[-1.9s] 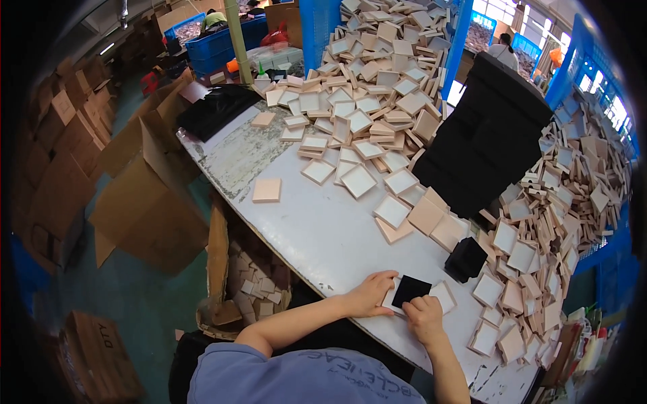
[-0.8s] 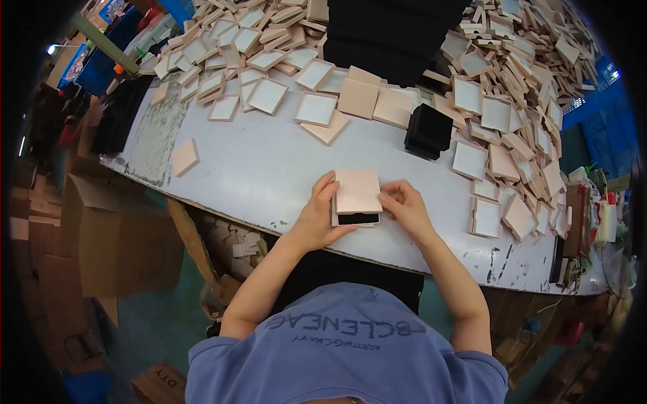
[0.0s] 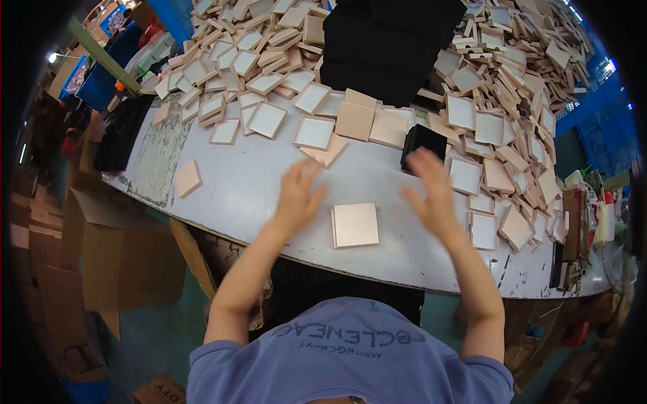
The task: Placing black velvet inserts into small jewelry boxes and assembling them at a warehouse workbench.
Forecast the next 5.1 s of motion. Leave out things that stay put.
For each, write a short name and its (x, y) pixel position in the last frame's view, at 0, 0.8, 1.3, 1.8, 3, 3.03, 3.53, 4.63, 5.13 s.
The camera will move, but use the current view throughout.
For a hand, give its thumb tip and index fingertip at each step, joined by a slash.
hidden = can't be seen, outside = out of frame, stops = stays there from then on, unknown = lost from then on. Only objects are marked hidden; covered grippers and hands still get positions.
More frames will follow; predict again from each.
pink jewelry box base: (314, 132) (360, 227) (364, 226) (362, 228) (355, 230) (355, 230) hidden hidden hidden
black velvet insert: (427, 144) (367, 209) (364, 224) (356, 229) hidden hidden hidden hidden hidden
pink jewelry box lid: (465, 176) (465, 176) (465, 176) (381, 214) (370, 231) (370, 231) (370, 231) hidden hidden
pink jewelry box base: (327, 149) (327, 149) (327, 149) (327, 149) (331, 151) (333, 151) (367, 225) (365, 224) (369, 230)
black velvet insert: hidden hidden hidden (423, 148) (425, 147) (426, 148) (389, 200) (367, 222) (368, 230)
pink jewelry box lid: (461, 112) (461, 112) (461, 112) (461, 112) (461, 112) (461, 112) (461, 112) (473, 115) (379, 203)
left hand: (325, 194)/(324, 165) (357, 247)/(350, 237) (357, 250)/(354, 214) (358, 250)/(353, 213) (336, 167)/(326, 122) (336, 171)/(327, 123) (361, 250)/(351, 200) (358, 251)/(377, 232) (361, 252)/(363, 213)
right hand: (405, 190)/(412, 162) (390, 222)/(388, 217) (430, 202)/(433, 192) (404, 210)/(402, 213) (426, 162)/(426, 155) (426, 161)/(427, 155) (409, 216)/(404, 214) (467, 131)/(470, 134) (396, 224)/(399, 191)

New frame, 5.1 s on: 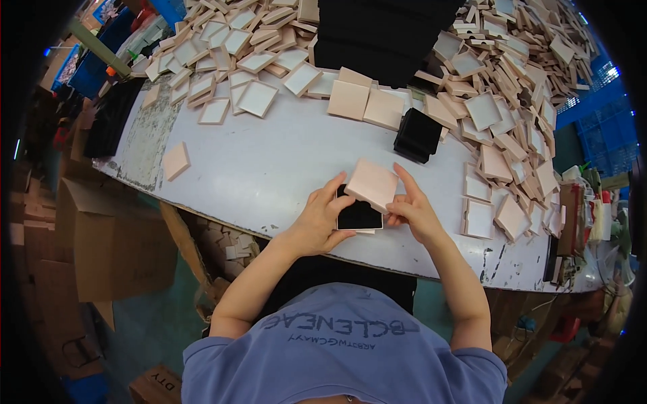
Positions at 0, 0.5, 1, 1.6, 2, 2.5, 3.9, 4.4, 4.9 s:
pink jewelry box base: (360, 212) (354, 214) (353, 212) (349, 217) (341, 207) (341, 207) hidden hidden hidden
black velvet insert: (359, 213) (349, 217) (342, 218) hidden hidden hidden hidden hidden hidden
pink jewelry box lid: (371, 185) (364, 195) (360, 198) (352, 208) (346, 200) (346, 200) hidden hidden hidden
pink jewelry box base: (176, 161) (176, 161) (176, 161) (176, 161) hidden hidden (348, 204) (360, 204) (359, 202)
black velvet insert: hidden hidden (419, 133) (419, 133) (406, 127) (399, 122) (358, 200) stops
pink jewelry box lid: hidden hidden hidden hidden hidden hidden hidden (476, 137) (376, 173)
left hand: (351, 235)/(353, 194) (351, 236)/(337, 176) (350, 233)/(340, 169) (344, 242)/(348, 188) (210, 152)/(196, 133) (190, 144)/(169, 147) (349, 231)/(343, 173) (355, 231)/(354, 209) (355, 229)/(339, 170)
right hand: (388, 207)/(392, 173) (373, 236)/(361, 200) (365, 226)/(350, 203) (356, 238)/(345, 211) (393, 153)/(409, 119) (385, 146)/(399, 115) (358, 225)/(356, 220) (472, 148)/(475, 140) (383, 147)/(378, 147)

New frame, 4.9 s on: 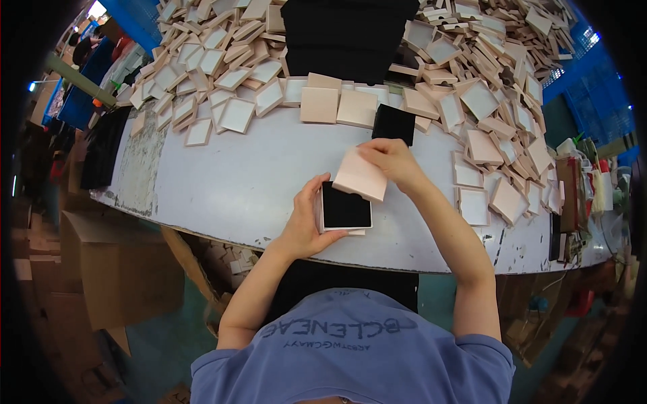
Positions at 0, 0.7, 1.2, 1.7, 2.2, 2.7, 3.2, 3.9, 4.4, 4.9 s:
pink jewelry box base: (346, 207) (339, 222) (316, 211) hidden hidden hidden hidden hidden hidden hidden
pink jewelry box lid: (361, 175) (339, 211) (320, 202) hidden hidden hidden hidden hidden hidden hidden
pink jewelry box base: hidden hidden (228, 123) (334, 192) (327, 194) (346, 208) (352, 208) (347, 210) (345, 216) (353, 217)
black velvet insert: (394, 124) (394, 124) (370, 129) (375, 127) (345, 189) (351, 205) (354, 207) (348, 209) hidden hidden
pink jewelry box lid: (468, 174) (468, 174) (468, 174) (468, 174) (468, 174) (468, 174) (466, 150) (426, 175) (346, 203) (350, 208)
left hand: (344, 234)/(320, 178) (335, 239)/(320, 180) (237, 136)/(227, 120) (318, 216)/(320, 175) (326, 222)/(303, 168) (338, 232)/(334, 182) (345, 236)/(342, 215) (346, 239)/(334, 202) (342, 236)/(321, 184) (356, 243)/(345, 190)
right hand: (362, 149)/(357, 150) (335, 212)/(334, 172) (364, 149)/(375, 117) (368, 136)/(377, 115) (342, 213)/(347, 210) (402, 187)/(405, 165) (459, 160)/(466, 160) (415, 198)/(433, 164) (355, 236)/(338, 197) (362, 230)/(349, 206)

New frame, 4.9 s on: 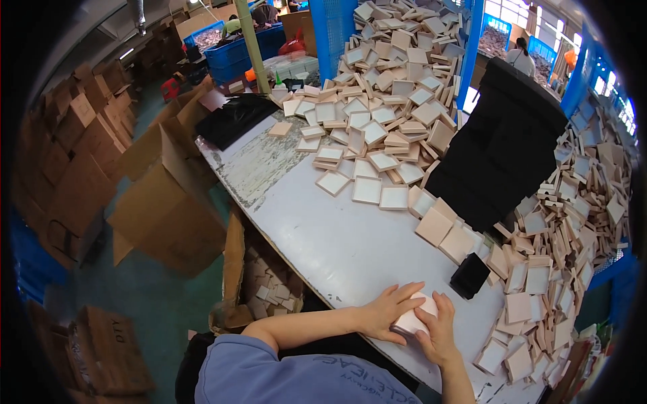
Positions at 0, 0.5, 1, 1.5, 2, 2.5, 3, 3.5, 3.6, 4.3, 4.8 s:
pink jewelry box lid: (416, 314) (409, 314) (222, 289) hidden hidden hidden hidden hidden hidden hidden hidden
pink jewelry box base: hidden hidden hidden hidden (356, 176) (374, 216) (410, 317) (408, 323) (407, 325) (409, 327) (405, 318)
black velvet insert: hidden hidden (471, 274) (471, 274) (471, 274) (480, 284) (481, 284) (434, 315) (423, 320) (413, 326) (408, 318)
pink jewelry box lid: (491, 357) (491, 357) (491, 357) (491, 357) (491, 357) (491, 357) (491, 357) (491, 357) (491, 357) (491, 357) (475, 332)
left hand: (401, 341)/(424, 300) (384, 331)/(406, 306) (243, 296)/(221, 311) (332, 176)/(320, 153) (358, 194)/(347, 183) (375, 228)/(371, 222) (394, 328)/(398, 320) (395, 337)/(395, 327) (393, 339)/(397, 324) (399, 342)/(421, 317) (393, 334)/(412, 306)
right hand: (414, 334)/(417, 312) (405, 331)/(439, 300) (366, 330)/(380, 299) (374, 346)/(381, 329) (429, 349)/(438, 335) (461, 290)/(465, 279) (474, 284)/(476, 280) (425, 329)/(424, 325) (411, 336)/(409, 331) (492, 351)/(512, 352) (462, 330)/(479, 328)

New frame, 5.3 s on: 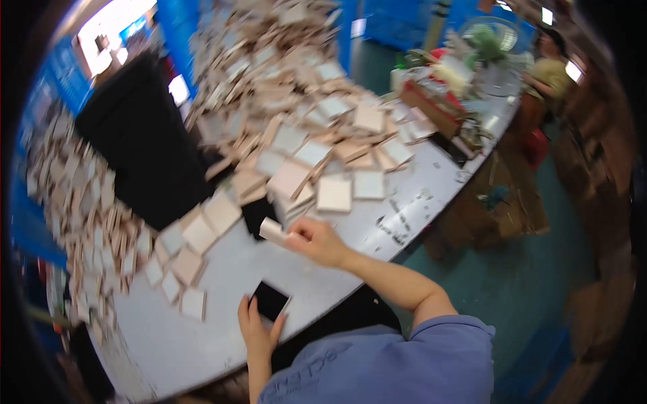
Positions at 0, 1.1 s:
pink jewelry box lid: (275, 232) (272, 304)
right hand: (288, 243)/(294, 239) (295, 312)/(263, 303)

